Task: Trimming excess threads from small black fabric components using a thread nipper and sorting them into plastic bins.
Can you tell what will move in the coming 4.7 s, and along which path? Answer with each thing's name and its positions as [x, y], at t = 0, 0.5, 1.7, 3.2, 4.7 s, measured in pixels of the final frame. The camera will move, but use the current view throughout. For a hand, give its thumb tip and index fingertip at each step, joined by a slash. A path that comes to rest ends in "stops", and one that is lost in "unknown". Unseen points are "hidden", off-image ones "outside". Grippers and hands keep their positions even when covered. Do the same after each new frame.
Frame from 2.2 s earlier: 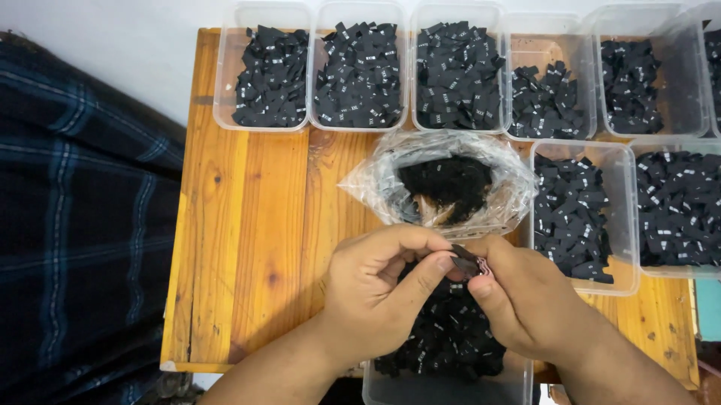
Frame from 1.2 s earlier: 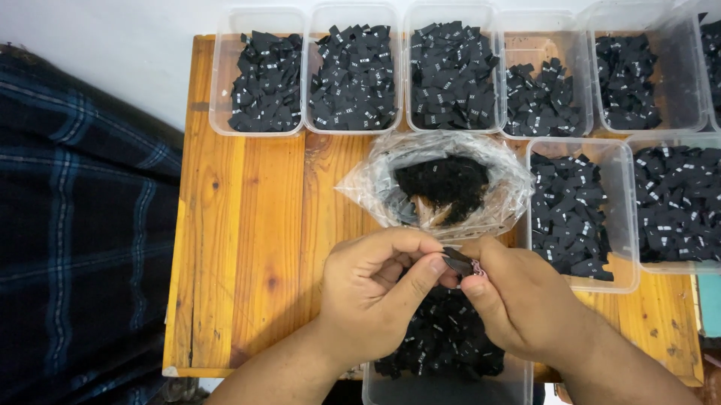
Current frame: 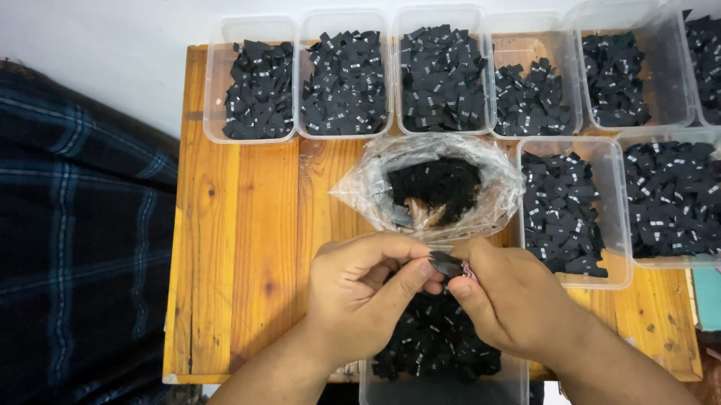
pink-handled thread nipper: [464, 269] [463, 265] [516, 242] outside [487, 115]
small black fabric label: [430, 258] [428, 255] [432, 237] hidden hidden
left hand: [433, 263]/[438, 262] [431, 261]/[434, 260] [425, 244]/[440, 218] [431, 235]/[437, 226] [420, 269]/[423, 266]
right hand: [458, 284]/[467, 283] [458, 277]/[475, 285] [479, 247]/[475, 241] [697, 161]/[702, 169] [450, 117]/[438, 134]

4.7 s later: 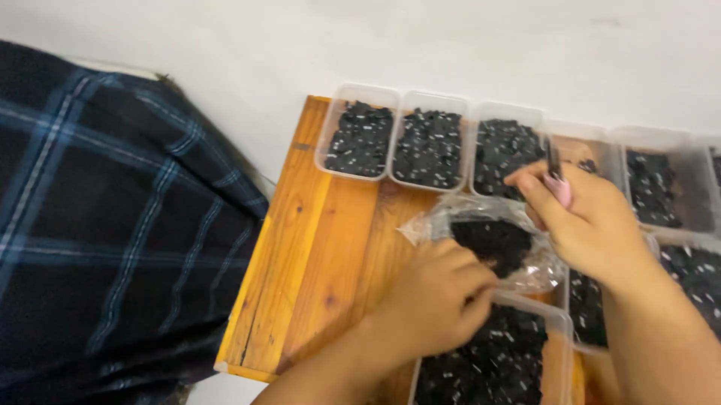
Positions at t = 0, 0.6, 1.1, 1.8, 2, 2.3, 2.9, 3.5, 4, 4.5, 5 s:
pink-handled thread nipper: [555, 181] [595, 264] [561, 283] [605, 285] [602, 286] [596, 287] [590, 283] [594, 287] [601, 287] [591, 288] [576, 302]
small black fabric label: hidden hidden hidden [548, 286] [539, 285] [534, 279] [535, 278] [534, 275] [538, 278] [533, 274] [515, 275]
left hand: [488, 290]/[490, 288] [487, 312]/[504, 307] [443, 324]/[447, 337] [548, 292]/[547, 292] [534, 286]/[536, 287] [536, 293]/[537, 277] [535, 286]/[536, 284] [537, 293]/[531, 279] [527, 281]/[526, 279] [521, 269]/[526, 267] [531, 281]/[527, 274]
right hand: [527, 177]/[510, 189] [556, 253]/[553, 243] [530, 270]/[527, 257] [553, 280]/[553, 282] [550, 278]/[549, 283] [550, 277]/[543, 281] [547, 272]/[540, 275] [550, 273]/[541, 273] [555, 282]/[541, 273] [546, 281]/[542, 280] [531, 292]/[527, 280]

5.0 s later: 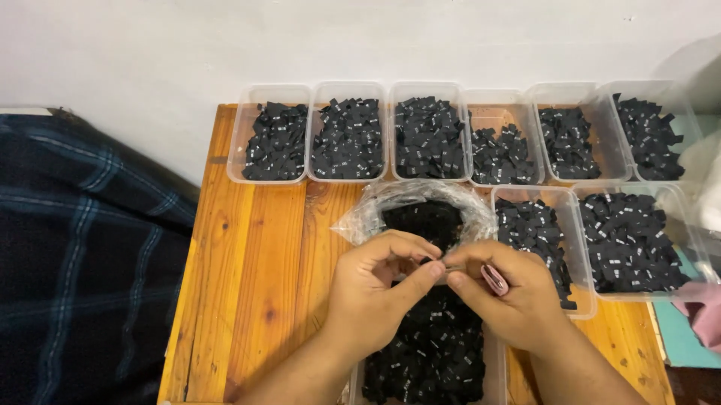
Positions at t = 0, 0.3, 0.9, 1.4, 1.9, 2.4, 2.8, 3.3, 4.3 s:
pink-handled thread nipper: [493, 279] [502, 264] [467, 262] stops
small black fabric label: [430, 262] [440, 271] [424, 243] [426, 248] [427, 249] stops
left hand: [440, 267]/[435, 261] [445, 278]/[433, 275] [424, 250]/[432, 244] [424, 252]/[431, 248] [426, 255]/[432, 244] [427, 256]/[433, 247] [425, 256]/[432, 251] [424, 255]/[433, 248] [428, 260]/[435, 255]
right hand: [452, 276]/[447, 265] [470, 267]/[463, 247] [471, 269]/[455, 257] [468, 274]/[457, 260] [470, 272]/[454, 257] stops

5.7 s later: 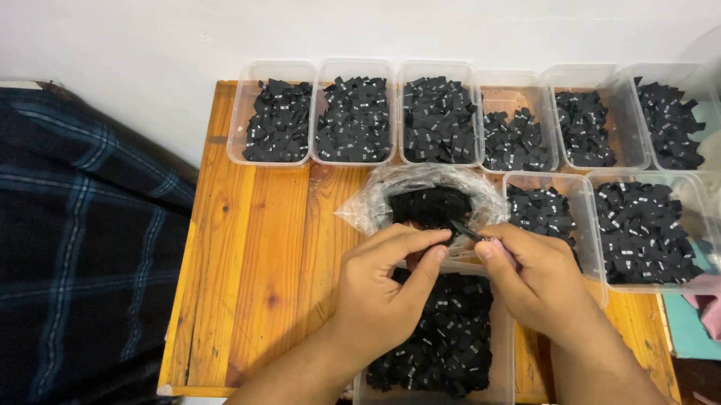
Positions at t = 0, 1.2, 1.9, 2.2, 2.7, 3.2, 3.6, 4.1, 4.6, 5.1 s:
pink-handled thread nipper: [484, 242] [509, 262] [514, 266] [546, 247] outside [713, 226] [516, 144] [527, 114] [611, 136] [657, 161]
small black fabric label: [444, 242] [448, 247] [465, 250] [498, 221] [711, 205] [662, 186] hidden hidden hidden hidden
left hand: [441, 249]/[449, 234] [440, 248]/[434, 225] [446, 249]/[444, 233] [437, 246]/[438, 236] [438, 252]/[442, 244] [432, 246]/[437, 240] [333, 182]/[343, 173] [336, 183]/[342, 171] [395, 216]/[406, 207] [452, 312]/[473, 308]
right hand: [486, 245]/[479, 249] [469, 266]/[467, 251] [474, 262]/[477, 264] [506, 240]/[507, 235] [709, 227]/[708, 227] [665, 206]/[665, 207] [486, 149]/[488, 141] [503, 131]/[509, 123] [595, 141]/[596, 143] [632, 139]/[594, 155]

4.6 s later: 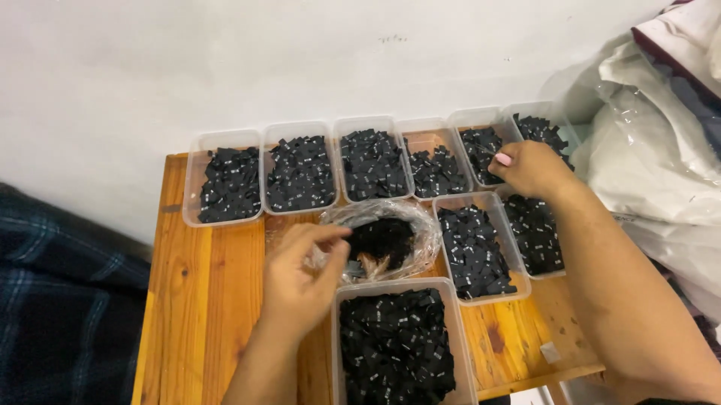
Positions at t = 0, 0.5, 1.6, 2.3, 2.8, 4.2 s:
pink-handled thread nipper: [502, 159] [524, 172] [487, 227] [448, 263] [440, 235] [440, 235]
small black fabric label: hidden hidden hidden [401, 260] [396, 250] [391, 246]
left hand: [342, 243]/[349, 234] [402, 316]/[419, 310] [370, 318]/[368, 332] [397, 274]/[397, 240] [392, 265]/[391, 228] [392, 252]/[392, 247]
right hand: [492, 164]/[494, 165] [504, 159]/[485, 174] [466, 214]/[449, 209] [414, 269]/[408, 258] [407, 243]/[404, 248] [402, 241]/[401, 244]

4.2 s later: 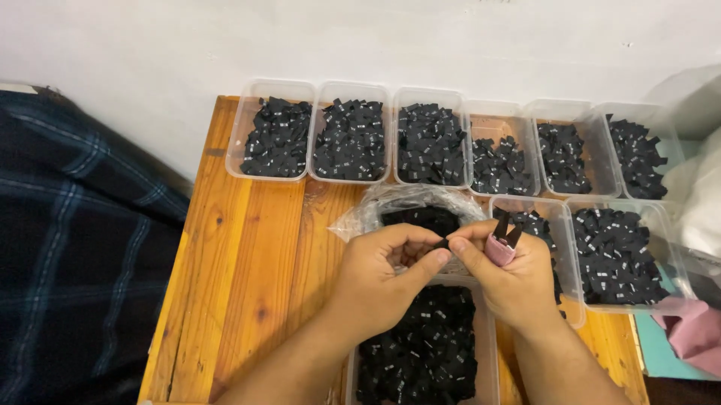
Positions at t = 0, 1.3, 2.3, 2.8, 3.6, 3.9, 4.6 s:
pink-handled thread nipper: [501, 244] [455, 249] stops
small black fabric label: [442, 244] [416, 226] [416, 227] stops
left hand: [445, 254]/[444, 247] [415, 229]/[420, 234] [420, 232]/[423, 235] [417, 233]/[422, 229] [422, 236]/[423, 234] stops
right hand: [454, 240]/[452, 243] [451, 258]/[451, 262] [451, 258]/[453, 265] [454, 257]/[452, 266] [454, 260]/[449, 261] stops

